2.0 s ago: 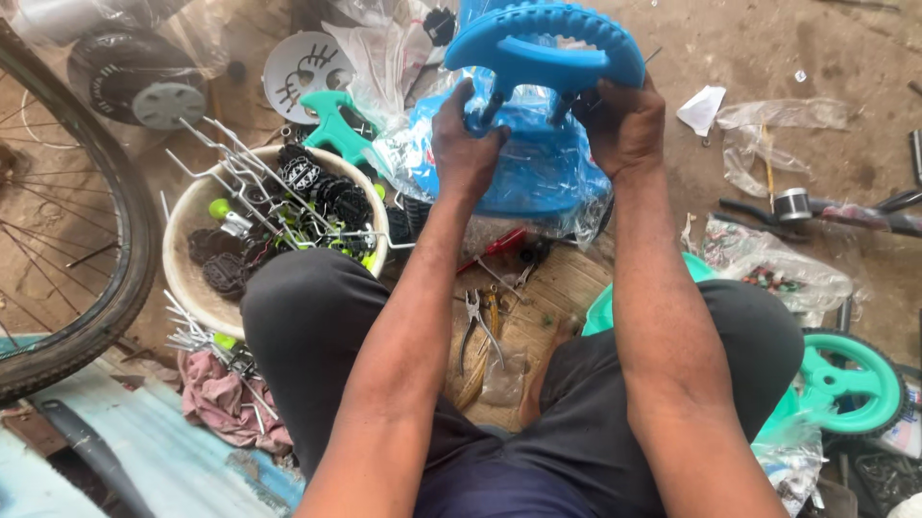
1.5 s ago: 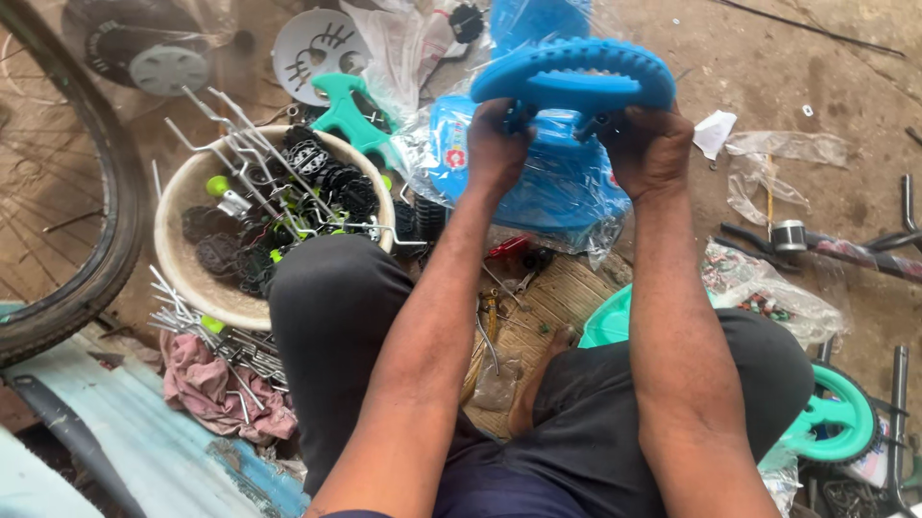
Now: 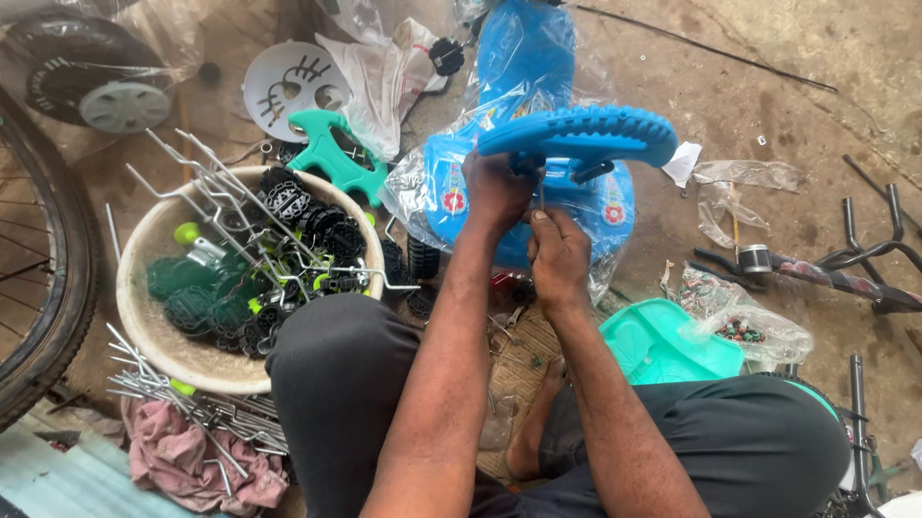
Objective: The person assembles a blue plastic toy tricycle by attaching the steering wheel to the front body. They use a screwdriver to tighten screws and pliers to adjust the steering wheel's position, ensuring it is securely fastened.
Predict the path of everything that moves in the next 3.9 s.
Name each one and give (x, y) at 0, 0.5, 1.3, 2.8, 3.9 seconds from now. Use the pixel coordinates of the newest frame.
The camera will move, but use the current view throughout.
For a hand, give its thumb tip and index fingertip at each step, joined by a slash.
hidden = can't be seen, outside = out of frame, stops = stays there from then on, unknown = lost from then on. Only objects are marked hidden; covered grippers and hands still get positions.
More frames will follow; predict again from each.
blue plastic tricycle backrest (steering-wheel-shaped): (579, 140) (593, 151) (600, 140) (584, 147) (585, 152)
left hand: (542, 164)/(536, 154) (537, 170)/(545, 165) (538, 174)/(544, 171) (528, 163)/(535, 165) (503, 122)/(540, 136)
right hand: (539, 214)/(524, 216) (538, 202)/(523, 213) (547, 191)/(533, 200) (529, 205)/(514, 205) (522, 203)/(508, 200)

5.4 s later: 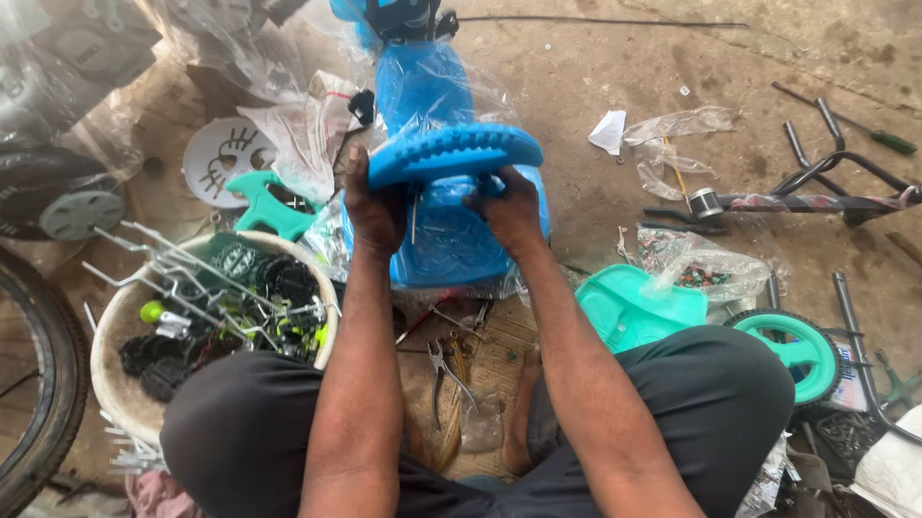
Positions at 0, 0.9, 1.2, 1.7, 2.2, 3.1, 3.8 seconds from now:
blue plastic tricycle backrest (steering-wheel-shaped): (452, 155) (463, 147) (473, 149) (495, 144) (489, 163) (486, 170) (461, 152)
left hand: (353, 148)/(401, 141) (466, 210)/(472, 182) (504, 211)/(508, 155) (520, 179)/(497, 142) (502, 163)/(502, 143) (495, 191)/(490, 164) (499, 223)/(464, 187)
right hand: (467, 196)/(478, 171) (476, 186)/(486, 169) (479, 183)/(490, 167) (479, 186)/(496, 175) (481, 192)/(494, 181) (492, 209)/(507, 187) (514, 177)/(513, 196)

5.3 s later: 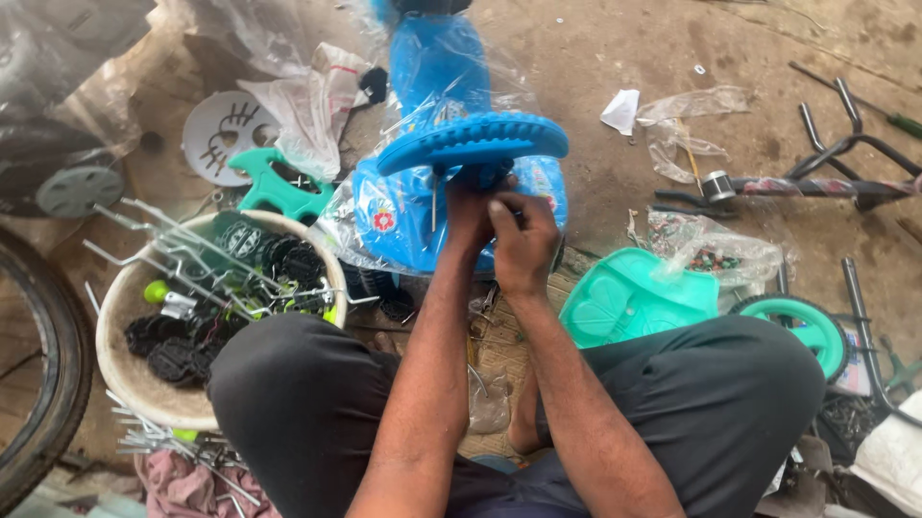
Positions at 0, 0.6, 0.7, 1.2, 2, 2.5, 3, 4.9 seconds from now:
blue plastic tricycle backrest (steering-wheel-shaped): (473, 144) (468, 137) (472, 135) (468, 139) (487, 133) (491, 138) (485, 136) (494, 138)
long silver bolt: (434, 207) (427, 182) (431, 182) (431, 184) (444, 180) (445, 178) hidden hidden
left hand: (513, 178)/(508, 167) (463, 180)/(478, 156) (501, 181)/(489, 159) (450, 182)/(475, 151) (503, 177)/(476, 157) (512, 182)/(493, 165) (495, 173)/(465, 194) (490, 198)/(477, 194)
right hand: (505, 200)/(506, 196) (422, 198)/(433, 198) (425, 196)/(434, 197) (427, 199)/(433, 208) (434, 194)/(441, 205) (441, 189)/(448, 197) stops

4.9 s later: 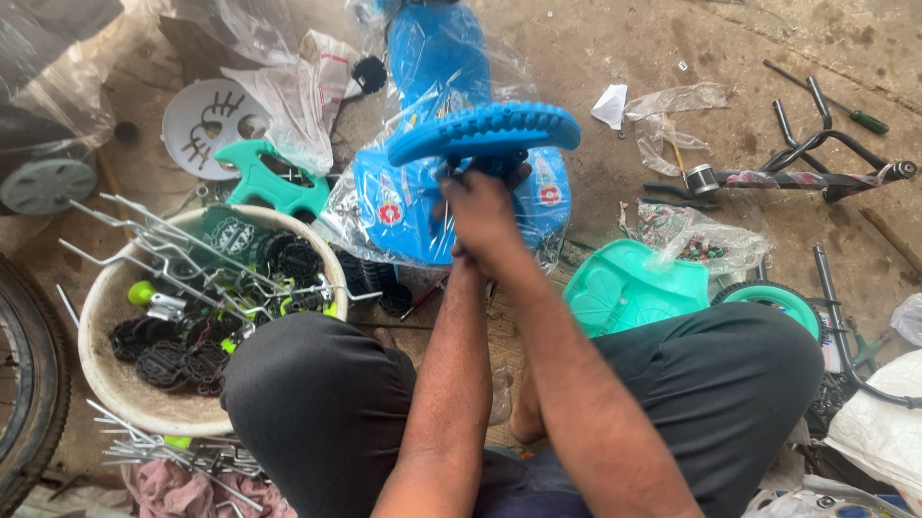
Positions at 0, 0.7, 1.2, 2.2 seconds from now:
long silver bolt: hidden (451, 222) (525, 183) (518, 169)
left hand: (478, 193)/(464, 189) (478, 212)/(481, 189) (521, 163)/(511, 151) (520, 159)/(513, 153)
right hand: (441, 184)/(444, 191) (439, 189)/(443, 194) (519, 200)/(512, 190) (516, 181)/(505, 177)

